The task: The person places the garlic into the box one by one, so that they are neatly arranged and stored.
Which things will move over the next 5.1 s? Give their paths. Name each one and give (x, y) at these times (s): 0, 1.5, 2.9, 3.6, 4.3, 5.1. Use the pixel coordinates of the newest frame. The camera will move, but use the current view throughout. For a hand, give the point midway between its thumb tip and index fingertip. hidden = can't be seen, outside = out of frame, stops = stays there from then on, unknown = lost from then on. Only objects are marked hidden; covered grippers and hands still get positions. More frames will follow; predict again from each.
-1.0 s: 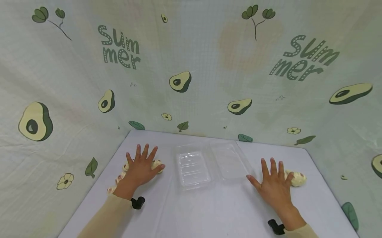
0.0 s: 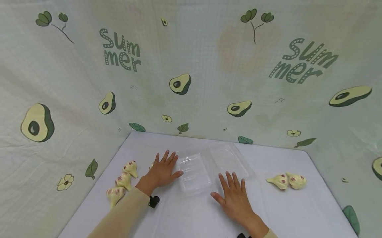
left hand: (180, 165) (185, 178) (192, 190) (188, 175) (185, 171) (185, 172)
right hand: (217, 187) (226, 175) (229, 185) (229, 188) (229, 189) (231, 187)

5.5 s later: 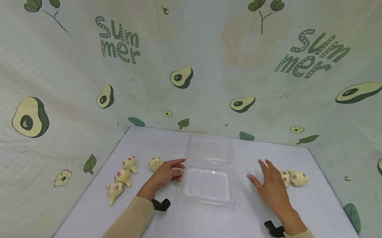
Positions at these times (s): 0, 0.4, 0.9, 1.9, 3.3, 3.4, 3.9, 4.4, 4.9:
purple-streaked garlic bulb: (285, 178) (285, 178) (285, 178) (278, 177) (278, 175) (277, 174) (273, 169) (263, 164) (244, 165)
right hand: (257, 171) (278, 171) (284, 174) (279, 177) (279, 176) (279, 176) (276, 172) (268, 169) (249, 168)

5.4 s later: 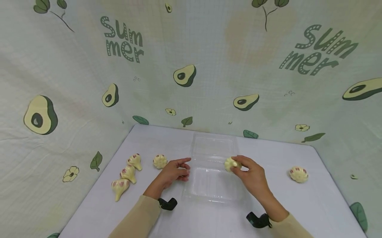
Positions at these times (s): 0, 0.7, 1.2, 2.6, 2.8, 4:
purple-streaked garlic bulb: (231, 165) (211, 169) (203, 171) (200, 174) stops
right hand: (235, 165) (213, 168) (204, 171) stops

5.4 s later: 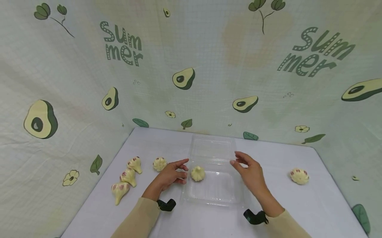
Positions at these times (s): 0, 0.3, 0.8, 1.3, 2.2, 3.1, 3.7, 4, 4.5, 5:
purple-streaked garlic bulb: (300, 177) (300, 177) (300, 177) (300, 177) (299, 174) (297, 172) (292, 173) (294, 172) (285, 173) (277, 172)
right hand: (235, 158) (263, 154) (297, 157) (311, 165) (302, 170) (304, 172) (299, 174) (301, 174) (294, 172) (283, 170)

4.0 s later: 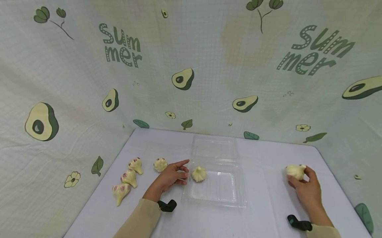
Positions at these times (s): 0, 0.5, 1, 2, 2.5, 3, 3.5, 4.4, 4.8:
purple-streaked garlic bulb: (295, 172) (285, 173) (278, 171) (250, 163) (232, 164) (219, 170) (215, 173) stops
right hand: (302, 173) (295, 172) (284, 170) (256, 161) (237, 163) (221, 169) (218, 172) (216, 174) (216, 174)

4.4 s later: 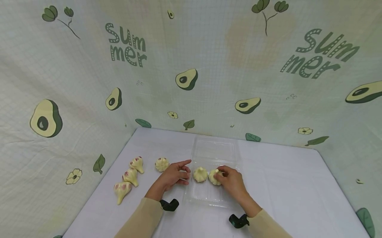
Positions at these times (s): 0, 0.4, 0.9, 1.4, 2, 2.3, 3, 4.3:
right hand: (217, 175) (217, 175) (217, 175) (222, 172) (244, 168) (248, 172) (244, 178) (245, 179)

